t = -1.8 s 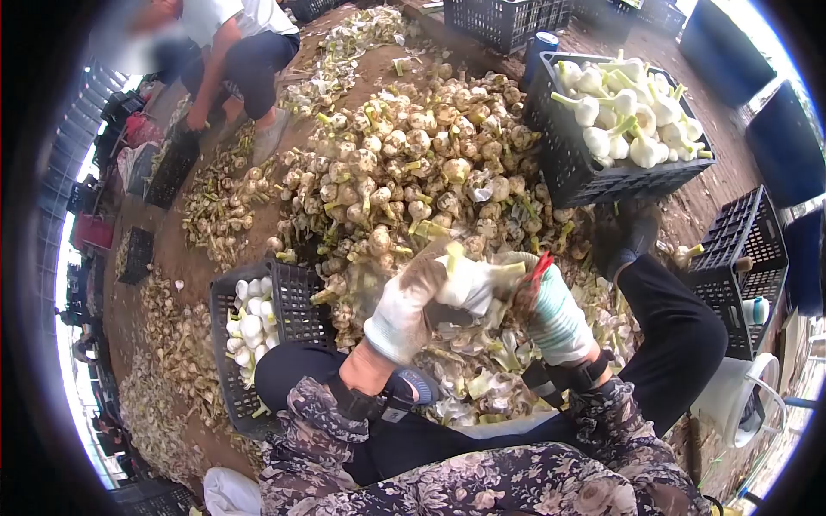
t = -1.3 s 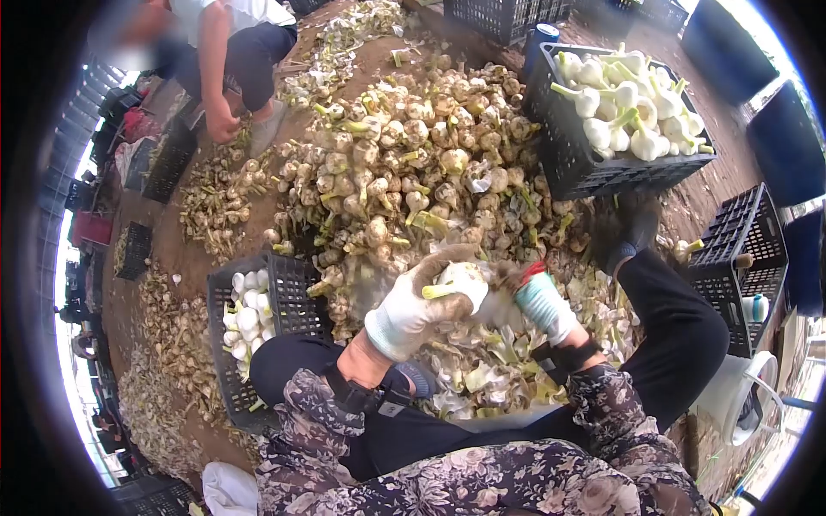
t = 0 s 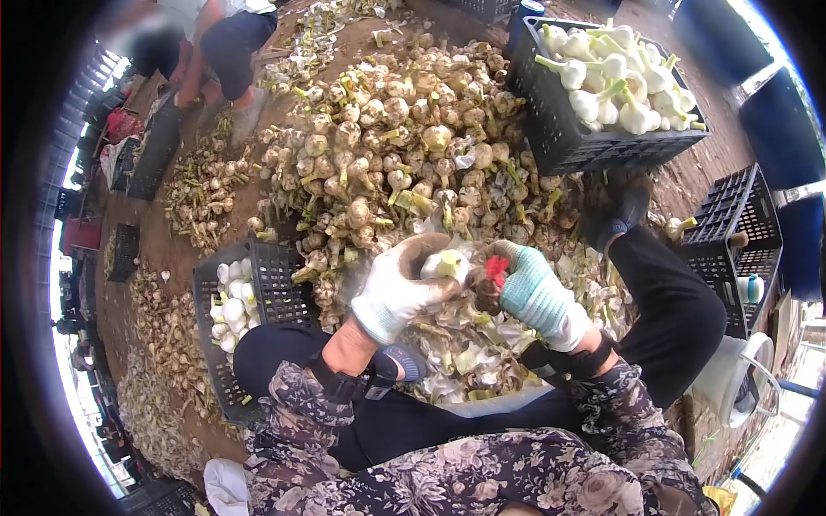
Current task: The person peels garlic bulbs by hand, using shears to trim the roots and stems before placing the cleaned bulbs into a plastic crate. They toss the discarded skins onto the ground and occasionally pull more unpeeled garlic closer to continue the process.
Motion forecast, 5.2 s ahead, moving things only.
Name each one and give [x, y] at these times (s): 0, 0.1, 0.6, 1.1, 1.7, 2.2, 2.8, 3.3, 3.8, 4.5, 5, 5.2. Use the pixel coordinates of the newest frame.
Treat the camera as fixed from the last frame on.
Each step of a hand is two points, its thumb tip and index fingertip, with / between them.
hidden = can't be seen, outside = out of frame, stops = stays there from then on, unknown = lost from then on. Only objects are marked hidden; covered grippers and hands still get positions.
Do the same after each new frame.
red-handled shears: [497, 270] [503, 247] [541, 239] [495, 269] [490, 257] [496, 278] [514, 258] [507, 258] [528, 239] [469, 262] [695, 56] [687, 49]
garlic bulb: [445, 268] [447, 269] [414, 275] [431, 290] [432, 291] [427, 290] [443, 298] [442, 300] [421, 266] [441, 281] [676, 68] hidden
left hand: [456, 287]/[447, 242] [449, 288]/[449, 246] [383, 228]/[426, 240] [427, 245]/[443, 246] [430, 256]/[431, 264] [453, 270]/[436, 267] [448, 266]/[437, 270] [436, 272]/[431, 281] [391, 225]/[411, 227] [395, 233]/[398, 217] [336, 211]/[345, 210] [355, 208]/[363, 201]
right hand: [479, 273]/[471, 270] [487, 261]/[477, 260] [503, 245]/[480, 241] [453, 273]/[449, 265] [472, 267]/[463, 260] [459, 288]/[451, 282] [478, 265]/[471, 276] [476, 277]/[466, 285] [495, 248]/[490, 243] [445, 284]/[438, 258] [683, 61]/[681, 51] [671, 52]/[668, 47]

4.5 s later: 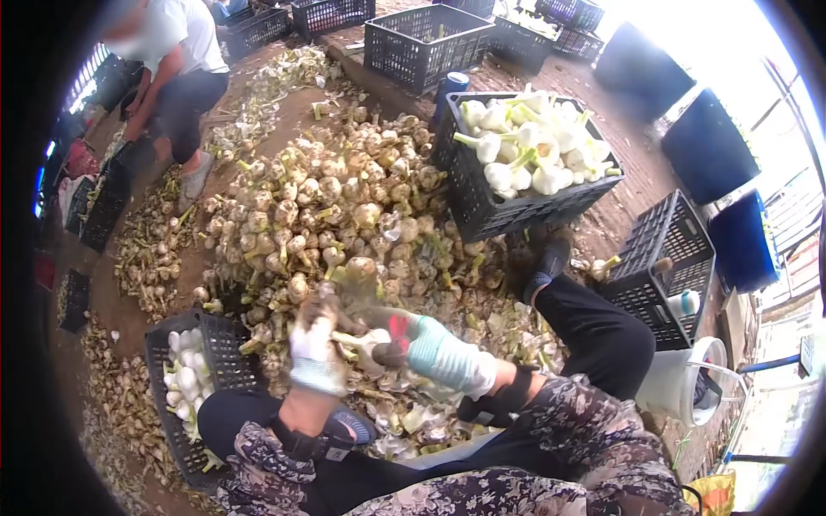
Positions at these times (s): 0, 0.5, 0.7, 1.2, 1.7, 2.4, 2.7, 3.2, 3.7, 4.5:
red-handled shears: [398, 330] [604, 110] [599, 102] [420, 314] [428, 298] [517, 299] [470, 316] [463, 302] [449, 302] [456, 327]
garlic bulb: [376, 348] [585, 124] hidden hidden hidden hidden hidden hidden hidden hidden
garlic bulb: hidden [307, 304] [312, 307] [302, 304] [402, 329] [374, 317] [394, 328] [399, 329] [397, 326] [378, 326]
left hand: [333, 309]/[335, 295] [282, 290]/[289, 288] [297, 286]/[304, 280] [287, 291]/[299, 290] [334, 301]/[338, 293] [382, 333]/[370, 290] [403, 352]/[384, 302] [405, 350]/[390, 298] [404, 341]/[382, 292] [399, 347]/[374, 289]
right hand: [378, 350]/[371, 329] [592, 117]/[591, 108] [583, 108]/[581, 104] [421, 313]/[423, 297] [419, 319]/[410, 315] [487, 301]/[483, 303] [432, 320]/[420, 309] [427, 317]/[419, 316] [425, 316]/[419, 320] [423, 337]/[414, 329]

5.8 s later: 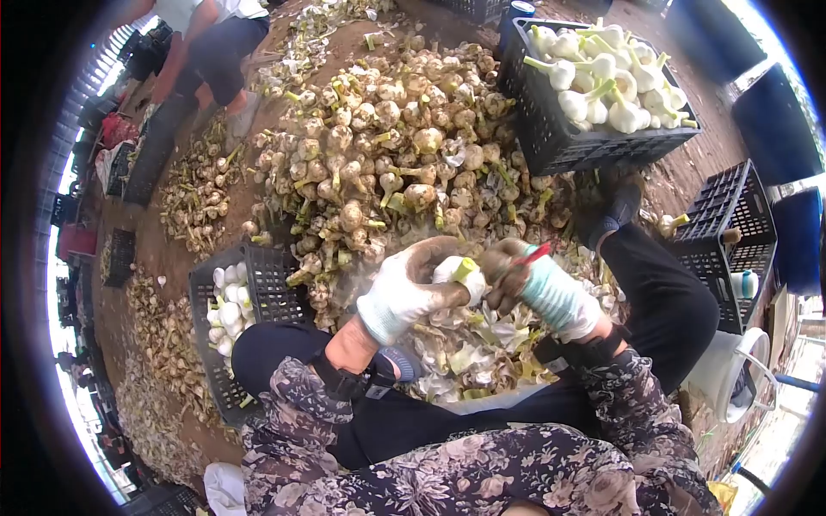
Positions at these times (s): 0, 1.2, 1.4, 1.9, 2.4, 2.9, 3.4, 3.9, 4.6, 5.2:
red-handled shears: [534, 254] [528, 265] [512, 268] [544, 260] [511, 262] [521, 259] [486, 260] [459, 268] [493, 266] [463, 265]
garlic bulb: [458, 280] [453, 279] [448, 280] [436, 280] [430, 278] [426, 273] [416, 275] [418, 271] [425, 274] [430, 278]
left hand: [462, 296]/[455, 246] [455, 296]/[456, 239] [451, 270]/[443, 236] [423, 250]/[437, 227] [406, 246]/[421, 220] [393, 230]/[408, 218] [384, 236]/[396, 231] [403, 244]/[404, 232] [396, 239]/[402, 227] [403, 243]/[401, 231]
right hand: [496, 264]/[484, 266] [485, 265]/[476, 259] [483, 275]/[480, 270] [491, 256]/[478, 251] [468, 266]/[474, 259] [472, 261]/[468, 250] [457, 269]/[450, 261] [449, 273]/[449, 273] [464, 264]/[451, 269] [461, 275]/[464, 272]

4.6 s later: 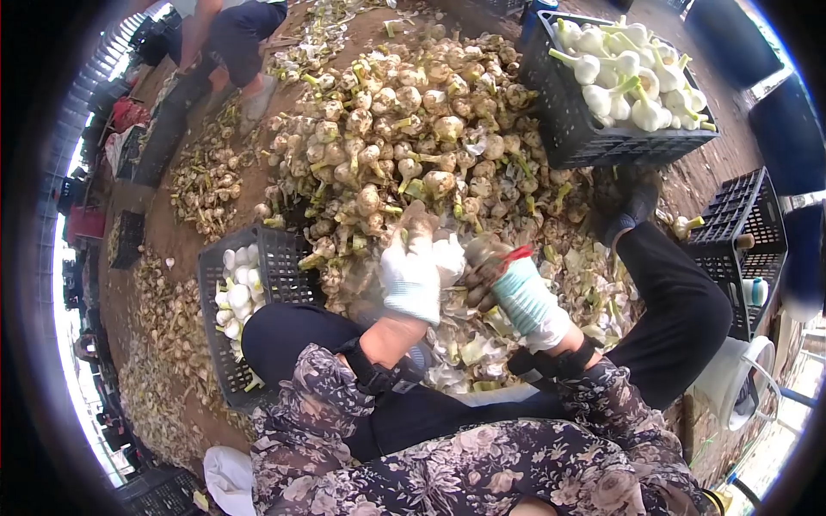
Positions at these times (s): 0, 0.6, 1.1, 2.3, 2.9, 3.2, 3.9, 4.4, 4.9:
red-handled shears: [516, 255] [483, 254] [522, 247] [520, 268] [493, 220] [478, 230] [560, 45] [587, 31] [424, 196]
garlic bulb: [447, 261] [452, 265] [455, 268] [427, 246] [410, 221] [209, 277] [524, 77] [583, 41] hidden
garlic bulb: [439, 183] [439, 183] [439, 183] [439, 183] [439, 183] [439, 183] [439, 183] [439, 183] [433, 205]
left hand: [419, 223]/[425, 211] [426, 228]/[423, 216] [428, 221]/[438, 202] [387, 211]/[410, 202] [387, 192]/[393, 184] [213, 264]/[204, 264] [281, 248]/[281, 228] [332, 226]/[322, 202] [306, 235]/[297, 211]
right hand: [487, 252]/[473, 257] [481, 263]/[483, 261] [499, 256]/[496, 246] [497, 274]/[490, 250] [433, 242]/[440, 191] [458, 246]/[455, 236] [523, 34]/[518, 43] [587, 30]/[583, 17] [426, 195]/[434, 173]

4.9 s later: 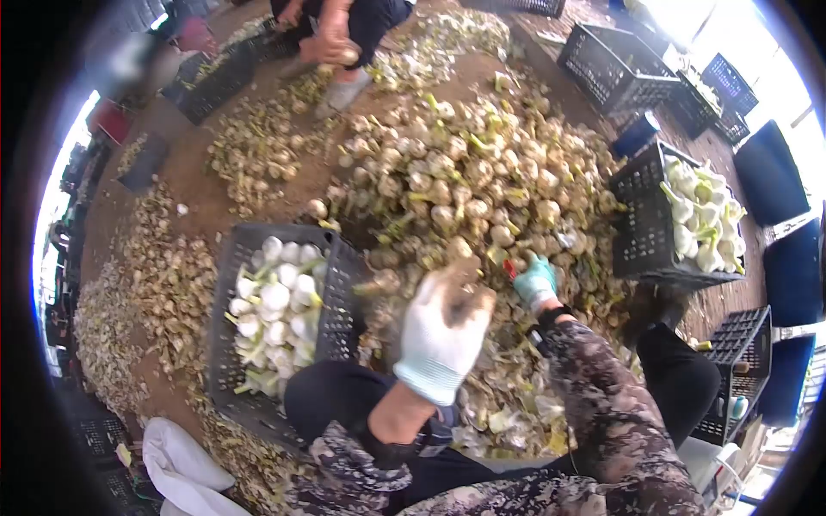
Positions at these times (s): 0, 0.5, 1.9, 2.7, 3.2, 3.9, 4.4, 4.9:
red-handled shears: [511, 268] [548, 396] [661, 308] [628, 315] [630, 336] [668, 289] [649, 332] [637, 324]
garlic bulb: [532, 286] [534, 318] [569, 308] [543, 291] [538, 301] [532, 313] [538, 338] [543, 340]
left hand: [483, 297]/[473, 266] [530, 338]/[520, 309] [602, 368]/[618, 298] [597, 348]/[562, 272] [569, 321]/[565, 292] [592, 367]/[579, 302] [589, 378]/[582, 311] [598, 370]/[589, 319]
right hand: [514, 268]/[527, 251] [534, 377]/[551, 302] [640, 331]/[625, 314] [593, 320]/[592, 299] [597, 332]/[599, 310] [643, 288]/[637, 282] [616, 336]/[601, 324] [626, 327]/[621, 321]

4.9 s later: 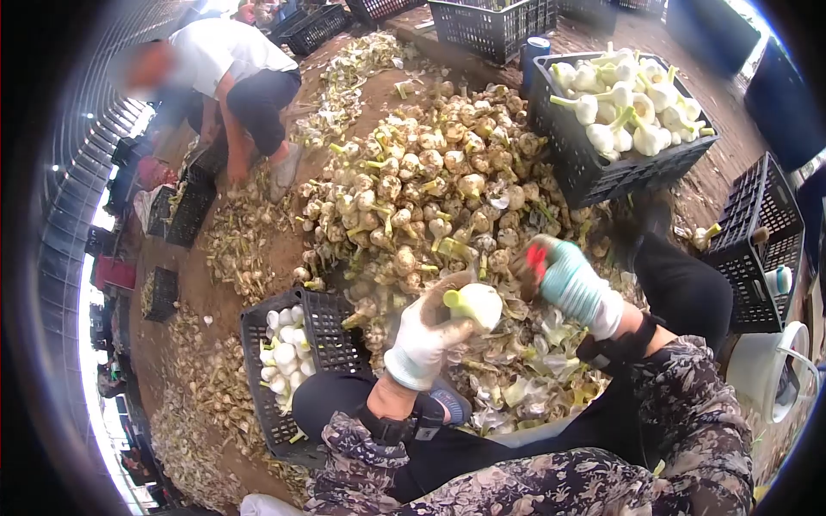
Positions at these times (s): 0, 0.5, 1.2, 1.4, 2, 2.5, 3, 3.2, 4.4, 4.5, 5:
red-handled shears: [536, 258] [546, 252] [538, 263] [505, 289] [503, 318] [495, 333] [689, 89] [681, 109] [508, 347] [572, 268] [552, 268]
garlic bulb: [479, 307] [466, 303] [472, 311] [448, 313] [409, 326] [470, 328] [670, 87] hidden hidden hidden hidden
garlic bulb: hidden hidden hidden hidden hidden hidden hidden hidden [459, 298] [450, 291] [481, 283]
left hand: [474, 324]/[466, 276] [463, 317]/[455, 277] [455, 330]/[469, 278] [451, 303]/[448, 270] [386, 288]/[404, 264] [449, 288]/[459, 266] [414, 271]/[431, 257] [407, 268]/[429, 253] [432, 285]/[467, 276] [441, 294]/[454, 269] [505, 314]/[465, 259]
right hand: [518, 267]/[517, 262] [506, 270]/[499, 278] [496, 288]/[484, 287] [478, 302]/[479, 283] [525, 312]/[506, 289] [495, 333]/[462, 318] [666, 80]/[665, 85] [660, 93]/[661, 91] [477, 334]/[469, 276] [507, 253]/[512, 257] [505, 266]/[499, 257]

